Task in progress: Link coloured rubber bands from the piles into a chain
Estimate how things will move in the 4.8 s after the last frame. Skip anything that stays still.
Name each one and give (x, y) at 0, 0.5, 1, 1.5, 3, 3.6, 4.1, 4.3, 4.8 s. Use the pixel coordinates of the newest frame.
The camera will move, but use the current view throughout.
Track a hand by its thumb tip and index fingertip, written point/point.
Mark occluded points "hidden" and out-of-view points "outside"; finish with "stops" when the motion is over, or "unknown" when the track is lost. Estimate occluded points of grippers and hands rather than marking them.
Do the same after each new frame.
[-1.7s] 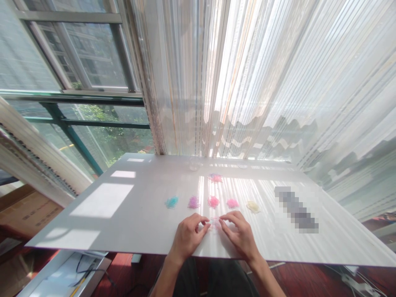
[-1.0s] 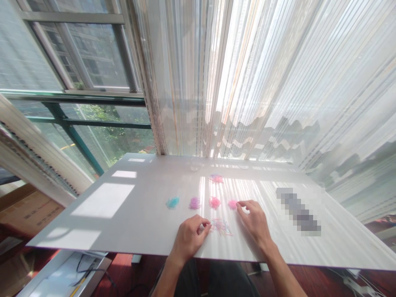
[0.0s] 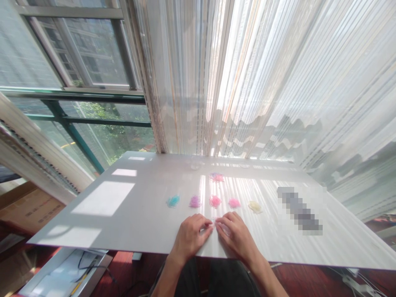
purple rubber band: hidden hidden (217, 220) (218, 221) (217, 222) (219, 222) (218, 222) (200, 205) (194, 200)
left hand: (211, 227)/(211, 228) (210, 226)/(211, 225) (214, 223)/(215, 222) (216, 224)/(217, 225) (214, 223)/(214, 225) (217, 225)/(219, 222) (214, 223)/(214, 224) (198, 208)/(199, 208) (192, 201)/(192, 201)

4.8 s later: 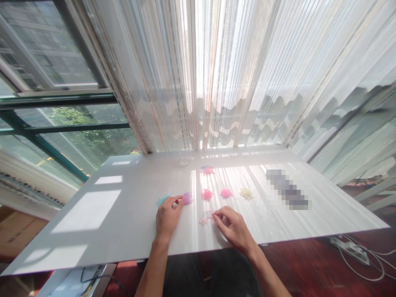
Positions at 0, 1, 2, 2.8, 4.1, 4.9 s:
left hand: (182, 198)/(183, 199) (183, 199)/(183, 197) (202, 223)/(203, 218) (201, 217)/(203, 213) (206, 217)/(209, 215) (204, 216)/(206, 215)

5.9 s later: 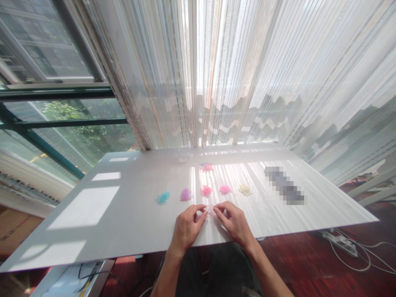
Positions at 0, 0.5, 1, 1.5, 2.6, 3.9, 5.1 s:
yellow rubber band: (210, 208) (210, 211) (210, 209) (251, 189) hidden hidden hidden
right hand: (216, 209)/(214, 211) (214, 212)/(212, 213) (214, 211)/(212, 213) (253, 189)/(251, 191) (214, 216)/(211, 212) stops

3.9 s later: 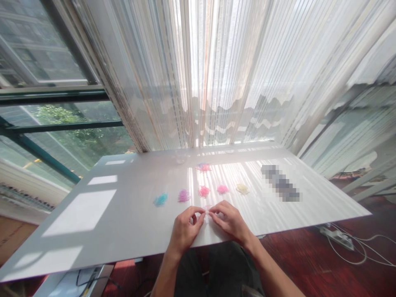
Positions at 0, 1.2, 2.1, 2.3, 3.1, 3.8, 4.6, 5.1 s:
yellow rubber band: (207, 212) (207, 213) (208, 214) (207, 214) (207, 213) (208, 214) (209, 212) (223, 202)
right hand: (211, 212)/(209, 213) (211, 215)/(209, 216) (211, 216)/(210, 217) (210, 216)/(209, 217) (211, 216)/(208, 216) (211, 217)/(208, 217) (212, 214)/(211, 216) (224, 202)/(224, 205)

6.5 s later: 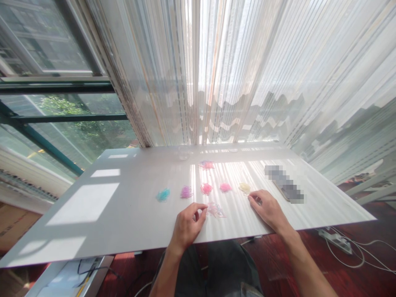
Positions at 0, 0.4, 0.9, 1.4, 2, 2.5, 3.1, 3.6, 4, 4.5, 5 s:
pink rubber band: hidden hidden hidden hidden hidden (211, 207) (211, 208) (210, 208) (227, 189) (227, 187) hidden
right hand: (250, 196)/(249, 200) (253, 192)/(252, 194) (252, 190)/(250, 191) (216, 209)/(213, 209) (215, 209)/(212, 206) (216, 210)/(213, 210) (216, 210)/(213, 212) (215, 209)/(213, 211) (229, 188)/(228, 190) (228, 186)/(228, 188) (232, 196)/(229, 196)

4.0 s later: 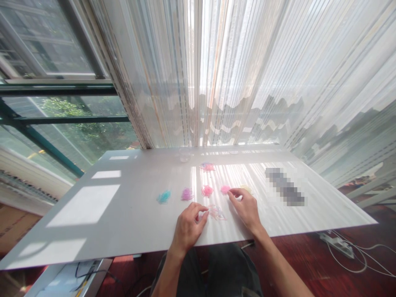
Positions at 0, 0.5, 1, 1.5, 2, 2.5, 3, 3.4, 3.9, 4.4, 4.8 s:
loose bunch of mixed-colour rubber bands: (217, 213) (217, 213) (217, 213) (213, 211) (211, 213) (208, 213) (210, 214) (217, 213) (214, 215) stops
left hand: (206, 212)/(209, 212) (206, 212)/(208, 214) (205, 211)/(207, 212) (205, 212)/(207, 212) (204, 211)/(206, 210) (196, 216)/(199, 214) (197, 212)/(199, 216) (209, 213)/(211, 214) stops
right hand: (230, 191)/(229, 193) (229, 188)/(229, 191) (233, 198)/(230, 198) (216, 213)/(215, 213) (216, 211)/(215, 212) (215, 216)/(214, 213) (216, 217)/(214, 213) (217, 215)/(213, 212) stops

